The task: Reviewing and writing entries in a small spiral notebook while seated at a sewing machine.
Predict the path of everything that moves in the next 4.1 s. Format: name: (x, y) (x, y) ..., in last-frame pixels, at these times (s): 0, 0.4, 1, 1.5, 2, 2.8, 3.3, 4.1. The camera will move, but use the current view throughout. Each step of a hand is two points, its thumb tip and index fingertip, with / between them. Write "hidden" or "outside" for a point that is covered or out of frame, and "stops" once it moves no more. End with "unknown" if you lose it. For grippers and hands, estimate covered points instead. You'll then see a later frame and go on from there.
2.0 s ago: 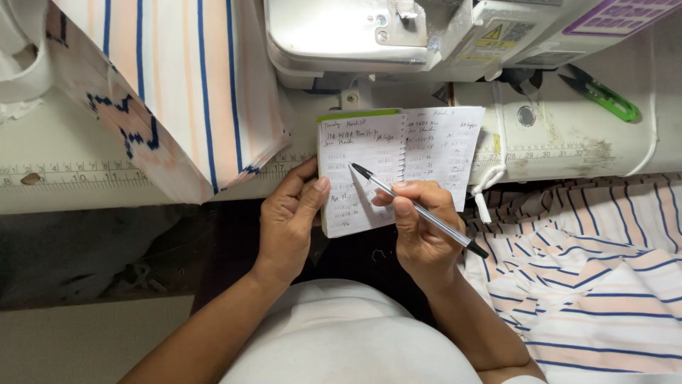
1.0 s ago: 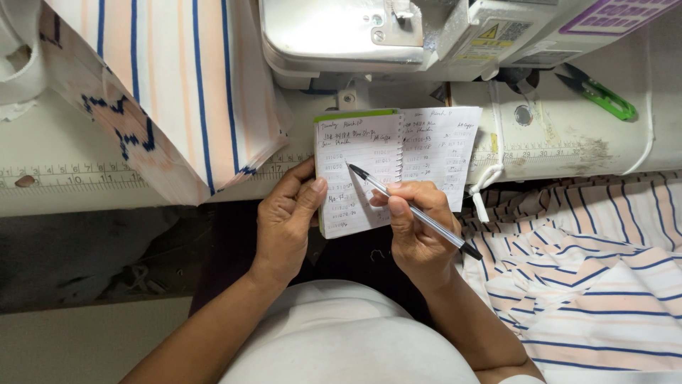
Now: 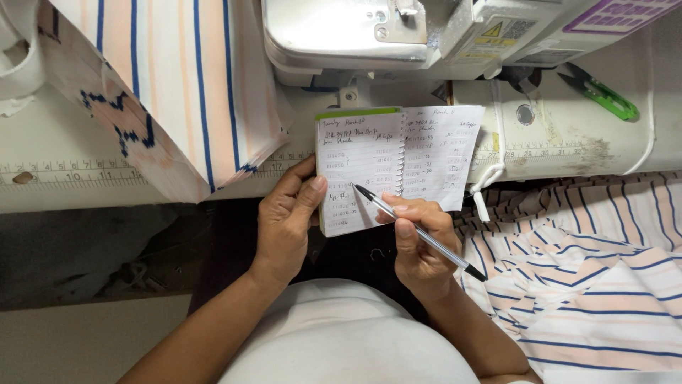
clear ballpoint pen with black ends: (419, 231) (416, 230) (418, 229) (423, 244) (417, 256) (420, 246) (421, 245) (416, 243)
right hand: (404, 221)/(398, 216) (399, 217)/(395, 211) (401, 216)/(397, 210) (405, 232)/(398, 227) (401, 246)/(393, 237) (406, 240)/(401, 229) (407, 234)/(400, 226) (399, 230)/(395, 223)

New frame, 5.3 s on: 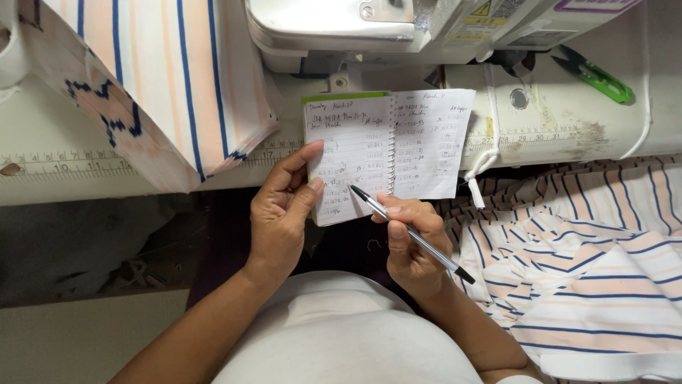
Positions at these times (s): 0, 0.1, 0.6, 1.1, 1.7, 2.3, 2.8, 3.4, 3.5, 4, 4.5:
clear ballpoint pen with black ends: (411, 234) (410, 233) (410, 233) (413, 235) (413, 235) (419, 237) (421, 245) (413, 261) stops
right hand: (397, 223)/(391, 215) (394, 221)/(389, 214) (394, 222)/(388, 216) (397, 223)/(389, 217) (398, 223)/(390, 217) (401, 223)/(393, 218) (403, 233)/(394, 228) (393, 251)/(384, 246) (393, 252)/(384, 247) (394, 258)/(384, 250) (397, 261)/(386, 249)

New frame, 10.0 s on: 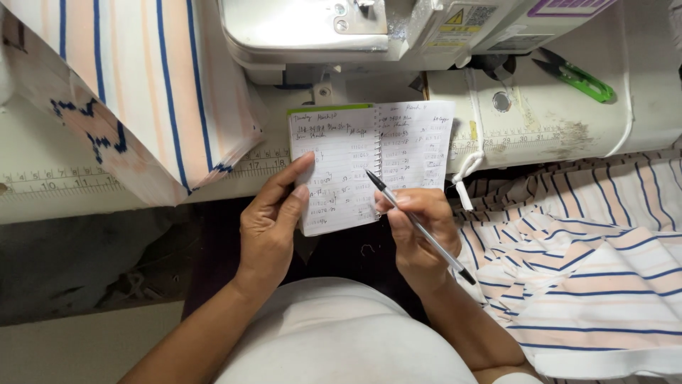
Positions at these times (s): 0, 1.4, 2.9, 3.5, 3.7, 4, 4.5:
clear ballpoint pen with black ends: (420, 226) (417, 216) (406, 264) stops
left hand: (304, 189)/(304, 156) (318, 194)/(305, 156) (323, 200)/(305, 151) stops
right hand: (394, 213)/(396, 205) (372, 194)/(376, 190) (366, 245)/(371, 242) (363, 245)/(369, 243) stops

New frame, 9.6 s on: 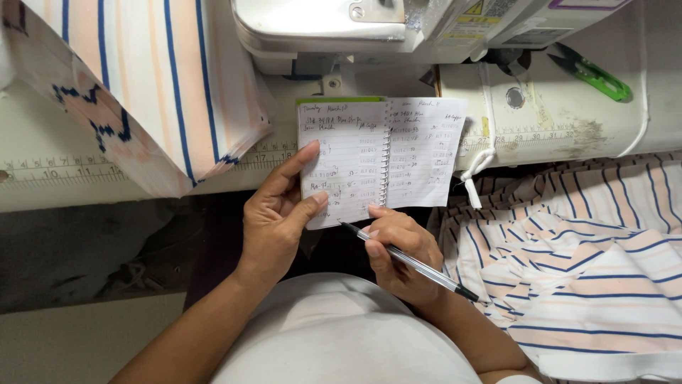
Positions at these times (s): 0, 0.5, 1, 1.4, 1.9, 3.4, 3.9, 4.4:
clear ballpoint pen with black ends: (409, 260) (409, 261) (409, 261) (410, 260) (409, 261) (408, 259) (428, 237) (464, 144)
right hand: (368, 241)/(374, 238) (368, 240)/(372, 238) (369, 242)/(373, 238) (370, 242)/(374, 238) (370, 245)/(373, 238) (369, 239)/(374, 234) (388, 217)/(388, 205) (433, 121)/(420, 124)

